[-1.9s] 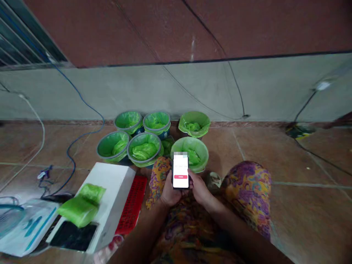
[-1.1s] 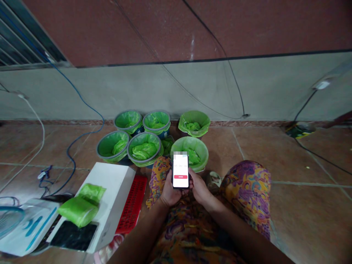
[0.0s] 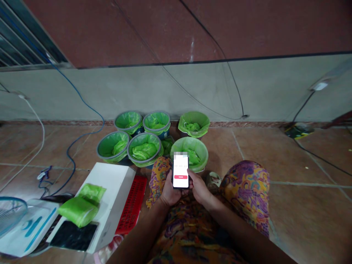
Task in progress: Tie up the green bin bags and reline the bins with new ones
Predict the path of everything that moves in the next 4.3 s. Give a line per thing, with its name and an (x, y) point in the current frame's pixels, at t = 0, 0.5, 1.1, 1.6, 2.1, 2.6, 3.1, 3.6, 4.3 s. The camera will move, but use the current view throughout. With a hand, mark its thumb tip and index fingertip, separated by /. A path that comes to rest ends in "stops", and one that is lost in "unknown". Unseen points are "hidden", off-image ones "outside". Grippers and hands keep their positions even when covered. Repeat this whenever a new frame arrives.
smartphone with lit white screen: (180, 170) (180, 170) (178, 170) (142, 168) (135, 172) (139, 172) (139, 174) (120, 180) (115, 182)
left hand: (174, 170)/(187, 174) (174, 171)/(186, 173) (170, 170)/(186, 173) (134, 173)/(150, 169) (127, 176)/(145, 172) (130, 177)/(149, 173) (130, 178)/(147, 175) (116, 186)/(127, 176) (107, 193)/(115, 184)
right hand: (186, 169)/(183, 173) (187, 170)/(183, 174) (190, 170)/(185, 174) (188, 176)/(183, 180) (183, 178)/(178, 183) (163, 172)/(156, 176) (159, 176)/(152, 179) (166, 181)/(162, 184) (173, 188)/(170, 189)

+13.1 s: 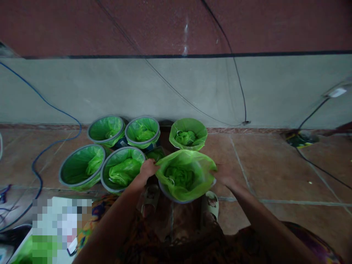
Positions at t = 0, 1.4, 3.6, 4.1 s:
green drawstring bin bag: (185, 175) (184, 174) (182, 174) (178, 168)
left hand: (157, 166)/(156, 165) (152, 167)/(153, 167) (153, 162)/(154, 157) (200, 187)/(196, 185)

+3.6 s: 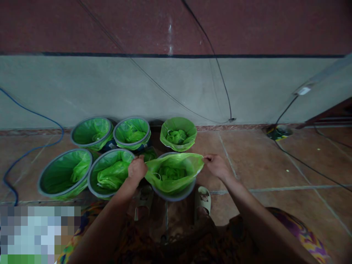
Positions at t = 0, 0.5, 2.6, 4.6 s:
left hand: (144, 164)/(145, 158) (191, 184)/(188, 183) unknown
right hand: (204, 159)/(200, 162) (191, 160)/(189, 162) (175, 172)/(176, 174) (172, 176)/(173, 177)

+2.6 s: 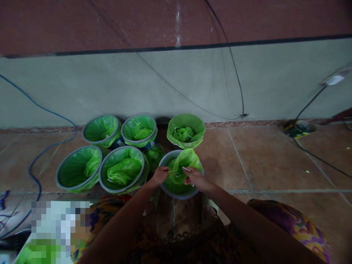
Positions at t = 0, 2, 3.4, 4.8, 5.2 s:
green drawstring bin bag: (181, 171) (183, 172) (180, 179) (179, 182) (179, 182)
right hand: (183, 170)/(183, 172) (179, 174)/(180, 175) (187, 151)/(185, 151) (191, 171)/(196, 174) (194, 189)/(200, 195)

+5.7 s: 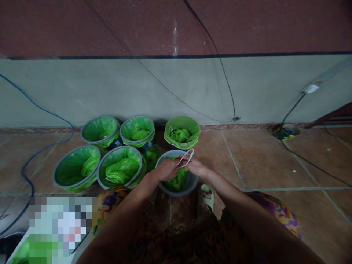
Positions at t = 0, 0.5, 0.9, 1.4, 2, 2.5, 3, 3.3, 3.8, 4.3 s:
left hand: (179, 171)/(182, 170) (179, 165)/(181, 166) (177, 163)/(178, 164) (176, 156)/(175, 161) (183, 162)/(183, 163) (180, 158)/(178, 161) (179, 161)/(176, 161) (180, 164)/(182, 159) (177, 162)/(180, 160) (180, 163)/(180, 163)
right hand: (180, 164)/(176, 163) (181, 167)/(178, 165) (188, 158)/(185, 161) (186, 155)/(184, 159) (181, 159)/(180, 144) (185, 162)/(181, 148) (181, 168)/(180, 169) (183, 162)/(178, 161) (178, 163)/(179, 164) (178, 163)/(180, 163)

